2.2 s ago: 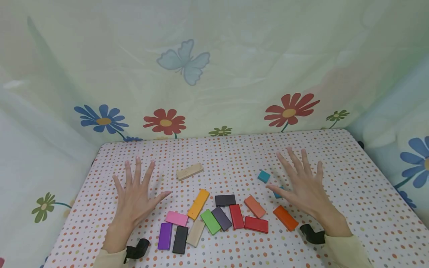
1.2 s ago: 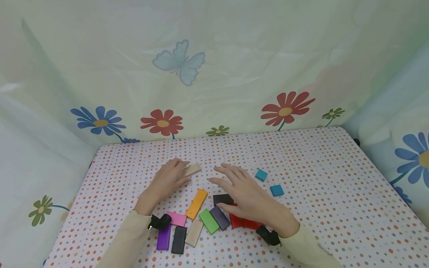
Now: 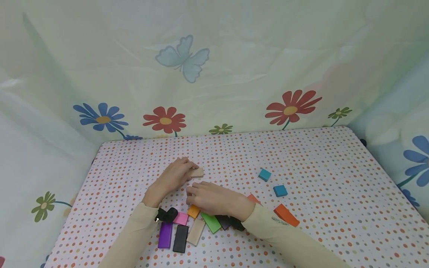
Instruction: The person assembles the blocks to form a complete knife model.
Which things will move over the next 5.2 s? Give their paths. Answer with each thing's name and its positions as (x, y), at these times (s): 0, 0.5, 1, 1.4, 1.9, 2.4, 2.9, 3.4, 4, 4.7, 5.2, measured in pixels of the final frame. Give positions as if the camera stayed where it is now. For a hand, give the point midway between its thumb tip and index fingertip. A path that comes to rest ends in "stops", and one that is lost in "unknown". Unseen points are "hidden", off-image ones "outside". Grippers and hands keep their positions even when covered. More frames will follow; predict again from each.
long yellow block: (195, 210) (195, 211) (195, 211) (196, 206) (215, 176) (216, 169) (212, 171) (211, 171) (211, 171) (215, 172) (215, 172)
right hand: (202, 204) (205, 207) (204, 208) (203, 205) (222, 178) (223, 170) (220, 172) (219, 173) (218, 172) (217, 177) (223, 197)

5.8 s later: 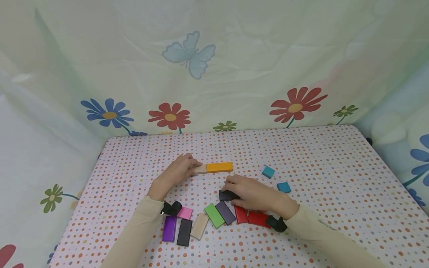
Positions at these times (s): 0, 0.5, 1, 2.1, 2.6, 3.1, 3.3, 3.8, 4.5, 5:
black block: (228, 195) (227, 195) (232, 187) (241, 165) (240, 166) (237, 167) (238, 167) stops
right hand: (237, 197) (233, 197) (238, 189) (247, 166) (246, 167) (240, 169) (237, 178) (255, 200) (260, 202) (263, 201)

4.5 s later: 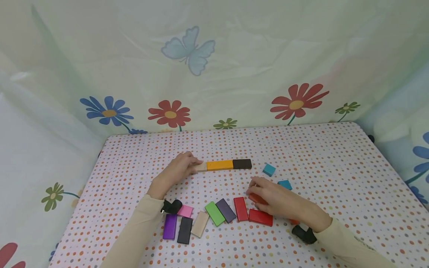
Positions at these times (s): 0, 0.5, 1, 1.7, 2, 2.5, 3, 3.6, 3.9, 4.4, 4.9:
salmon orange block: (257, 199) (260, 197) (261, 181) (261, 158) (262, 162) stops
right hand: (261, 200) (264, 199) (266, 184) (267, 160) (267, 164) (265, 164) (264, 165) (261, 163) (251, 178) (249, 209) (247, 208)

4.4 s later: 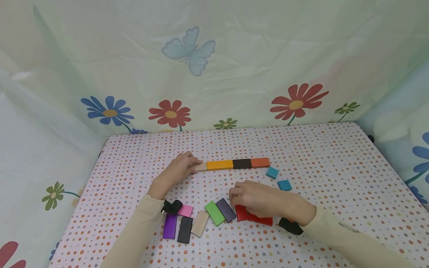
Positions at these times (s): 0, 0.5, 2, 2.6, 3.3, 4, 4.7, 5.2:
red block with rounded end: (241, 212) (242, 213) (263, 171) (282, 160) stops
right hand: (248, 208) (247, 207) (269, 175) (287, 163) (284, 163) (283, 165) (216, 195) (193, 209)

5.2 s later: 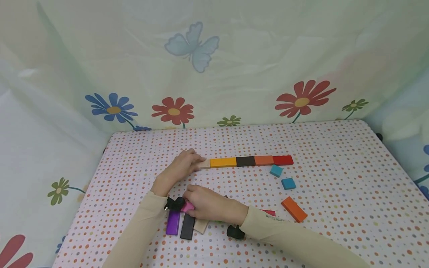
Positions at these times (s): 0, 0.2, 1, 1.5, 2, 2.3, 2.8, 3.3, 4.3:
pink block: (188, 207) (188, 207) (197, 200) (215, 186) (249, 165) (249, 167) (248, 168) stops
right hand: (196, 207) (197, 208) (207, 201) (222, 189) (255, 169) (256, 169) stops

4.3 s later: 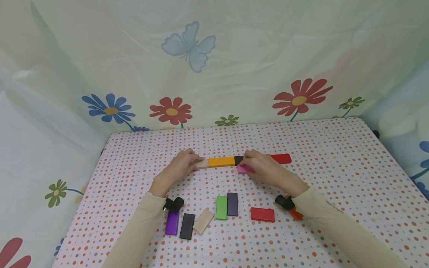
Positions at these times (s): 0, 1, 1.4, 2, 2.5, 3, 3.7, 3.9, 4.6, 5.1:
short natural wood block: (203, 221) (203, 221) (200, 229) (202, 234) (205, 226) (222, 171) stops
right hand: (254, 171) (220, 207) (210, 227) (209, 230) (211, 228) (228, 174) (231, 172) stops

